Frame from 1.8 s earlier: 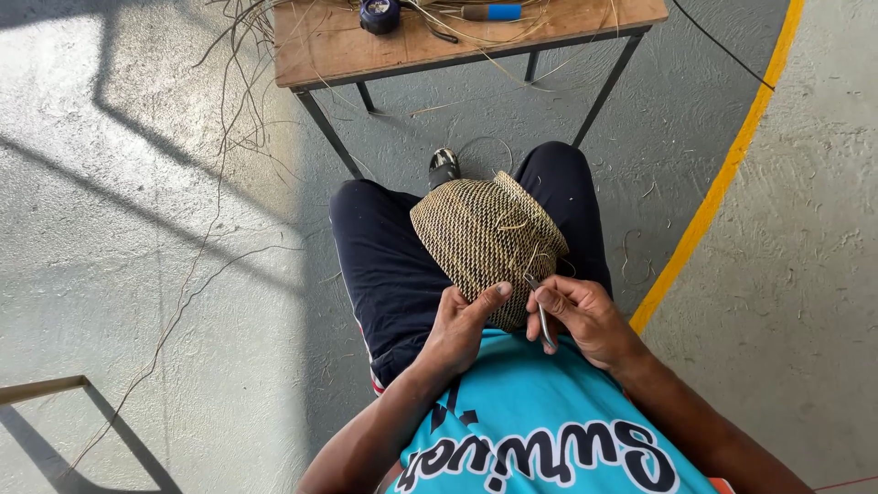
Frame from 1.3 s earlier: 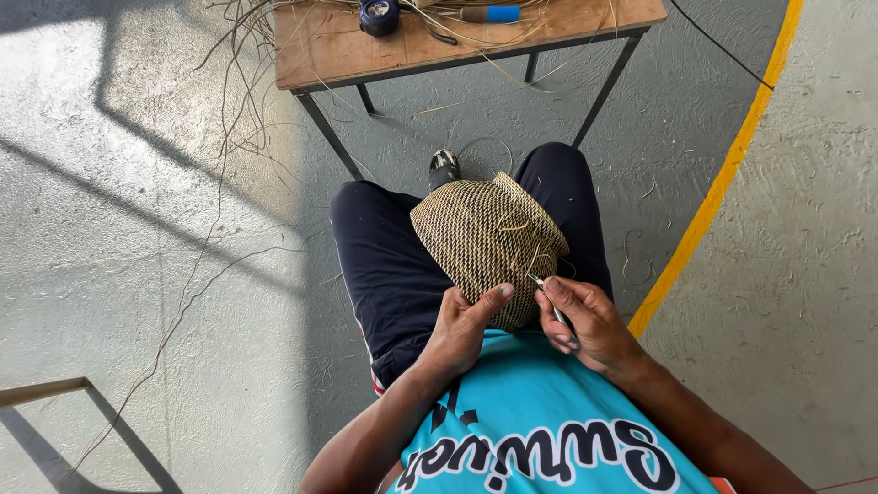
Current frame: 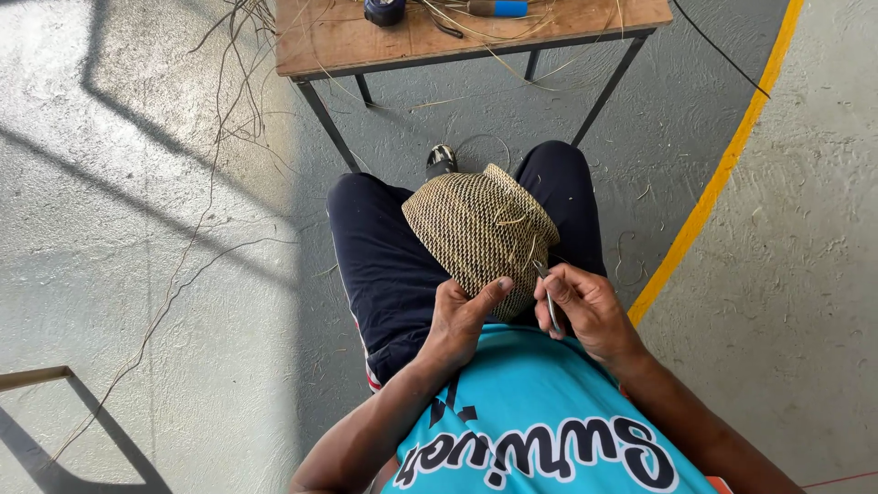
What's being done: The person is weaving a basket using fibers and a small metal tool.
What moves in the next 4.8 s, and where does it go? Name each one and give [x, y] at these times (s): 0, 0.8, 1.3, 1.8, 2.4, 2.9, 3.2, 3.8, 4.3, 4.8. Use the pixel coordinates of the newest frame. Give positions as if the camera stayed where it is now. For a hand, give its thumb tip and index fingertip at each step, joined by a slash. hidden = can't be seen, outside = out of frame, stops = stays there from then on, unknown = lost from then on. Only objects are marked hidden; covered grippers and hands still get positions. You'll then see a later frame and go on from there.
round woven basket: [481, 237] [498, 237] [492, 241] [485, 242] [481, 248] [485, 249] stops
small metal nippers: [549, 298] [541, 308] [552, 308] [555, 276] [555, 272] [569, 278] stops
left hand: [503, 284]/[501, 306] [516, 292]/[523, 293] [506, 285]/[514, 286] [496, 282]/[503, 275] [499, 277]/[505, 282] [502, 276]/[507, 291] [506, 277]/[505, 299] [511, 273]/[514, 292] [511, 276]/[509, 303] [517, 277]/[504, 311]
right hand: [553, 281]/[541, 299] [544, 286]/[533, 309] [557, 294]/[544, 313] [552, 269]/[544, 281] [549, 265]/[544, 274] [570, 253]/[560, 277] [563, 257]/[552, 276] [564, 261]/[557, 277] [568, 248]/[560, 274] [571, 252]/[562, 275]

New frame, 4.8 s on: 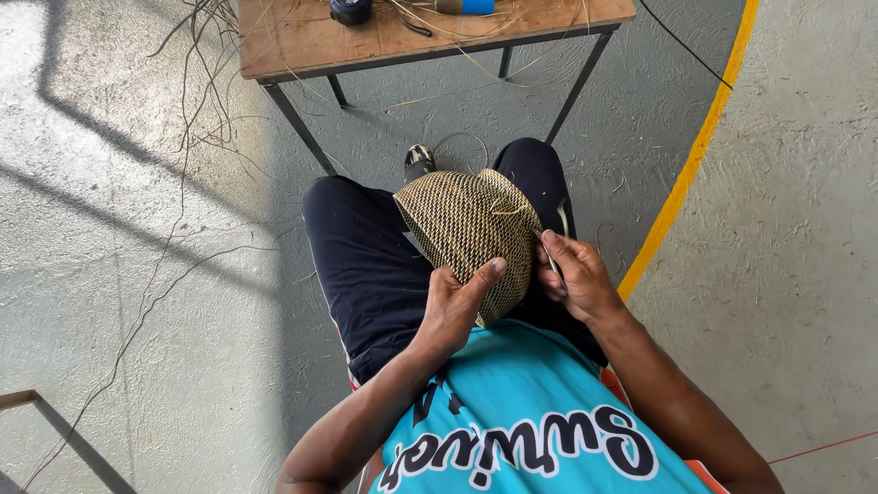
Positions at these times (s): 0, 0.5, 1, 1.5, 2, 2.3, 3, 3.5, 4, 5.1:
round woven basket: [468, 243] [468, 235] [470, 236] [467, 236] [470, 235] [469, 235] [471, 230] [473, 214] [473, 226] [475, 226]
small metal nippers: [551, 261] [543, 250] [546, 253] [549, 252] [544, 253] [542, 251] [552, 256] [531, 267] [519, 287] [517, 283]
left hand: [498, 265]/[487, 300] [500, 280]/[488, 308] [507, 289]/[498, 316] [503, 285]/[490, 316] [507, 286]/[493, 319] [507, 288]/[493, 319] [504, 279]/[484, 312] [473, 233]/[487, 236] [473, 262]/[486, 255] [484, 272]/[496, 276]
right hand: [551, 236]/[544, 260] [538, 244]/[535, 256] [549, 236]/[539, 258] [553, 236]/[541, 253] [542, 243]/[535, 255] [539, 241]/[531, 256] [552, 234]/[542, 255] [534, 254]/[523, 269] [518, 279]/[515, 296] [524, 269]/[510, 289]

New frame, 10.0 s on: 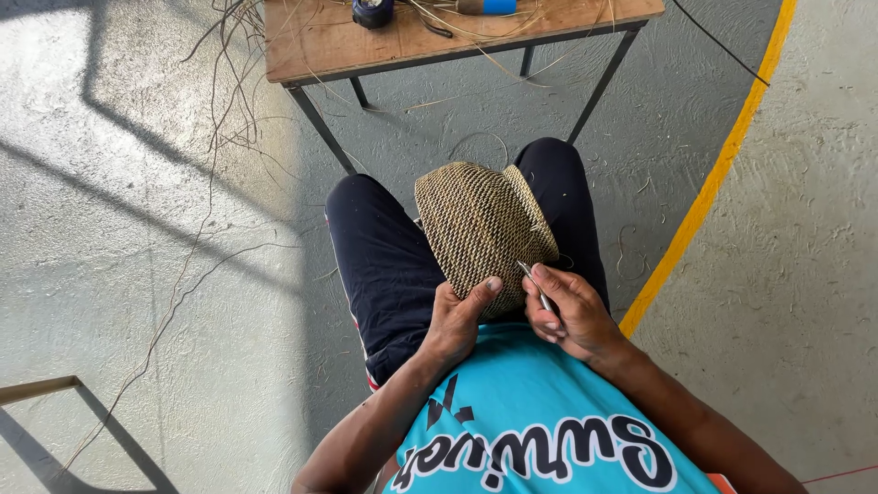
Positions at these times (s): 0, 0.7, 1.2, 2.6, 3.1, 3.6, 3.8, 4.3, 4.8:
small metal nippers: [539, 290] [540, 276] [546, 276] [565, 279] [546, 276] [557, 277] [559, 275] [549, 275] [558, 275]
left hand: [492, 285]/[502, 283] [491, 288]/[502, 286] [496, 291]/[506, 291] [478, 282]/[499, 271] [472, 274]/[500, 267] [477, 272]/[502, 266] [480, 272]/[501, 266] [477, 269]/[500, 261] [491, 274]/[514, 266]
right hand: [541, 268]/[531, 293] [547, 261]/[533, 275] [552, 263]/[539, 277] [564, 259]/[561, 283] [547, 262]/[538, 284] [556, 254]/[549, 281] [560, 252]/[555, 282] [544, 264]/[543, 279] [555, 252]/[548, 277]

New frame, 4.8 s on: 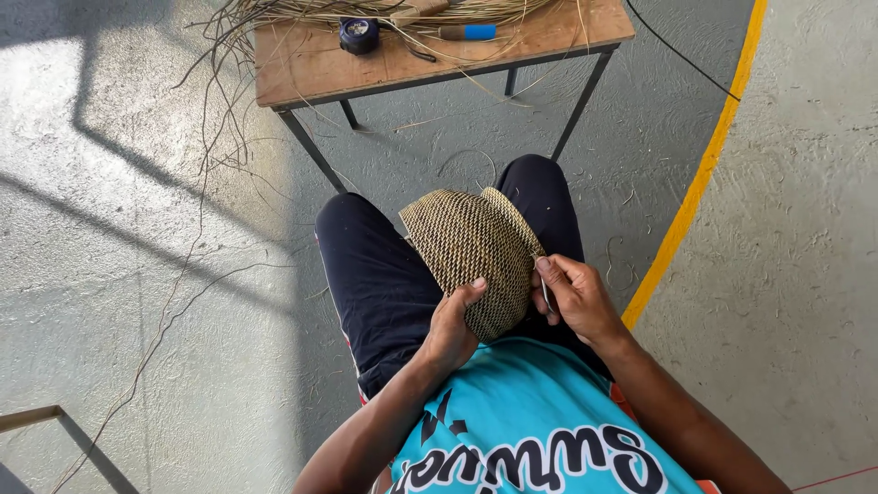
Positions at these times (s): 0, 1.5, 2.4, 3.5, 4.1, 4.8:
round woven basket: [472, 261] [473, 258] [471, 259] [483, 228] [503, 215] [490, 256]
small metal nippers: [545, 284] [557, 283] [554, 286] [606, 237] [621, 230] [587, 250]
left hand: [480, 285]/[502, 276] [477, 286]/[499, 281] [476, 286]/[498, 277] [409, 278]/[423, 233] [432, 266]/[433, 215] [407, 221]/[431, 225]
right hand: [541, 261]/[535, 286] [557, 261]/[550, 287] [551, 261]/[547, 291] [574, 237]/[588, 236] [585, 226]/[602, 225] [559, 248]/[569, 234]

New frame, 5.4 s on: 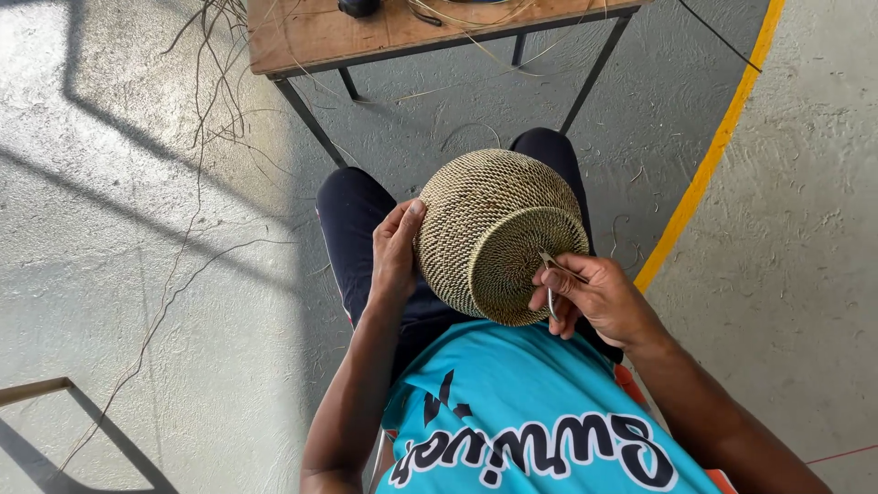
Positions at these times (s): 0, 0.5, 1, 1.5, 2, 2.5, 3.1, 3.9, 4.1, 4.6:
round woven basket: [499, 236] [495, 232] [498, 233] [498, 234] [498, 233] [498, 232] [495, 230] [492, 228] [492, 224] [491, 215]
small metal nippers: [551, 277] [549, 272] [553, 272] [548, 274] [553, 273] [551, 276] [565, 272] [565, 280] [553, 302] [563, 271]
right hand: [550, 272]/[538, 285] [550, 267]/[536, 279] [553, 259]/[542, 280] [552, 261]/[538, 280] [554, 259]/[541, 281] [551, 266]/[539, 283] [567, 266]/[553, 280] [562, 277]/[551, 288] [548, 309]/[540, 316] [545, 283]/[546, 262]

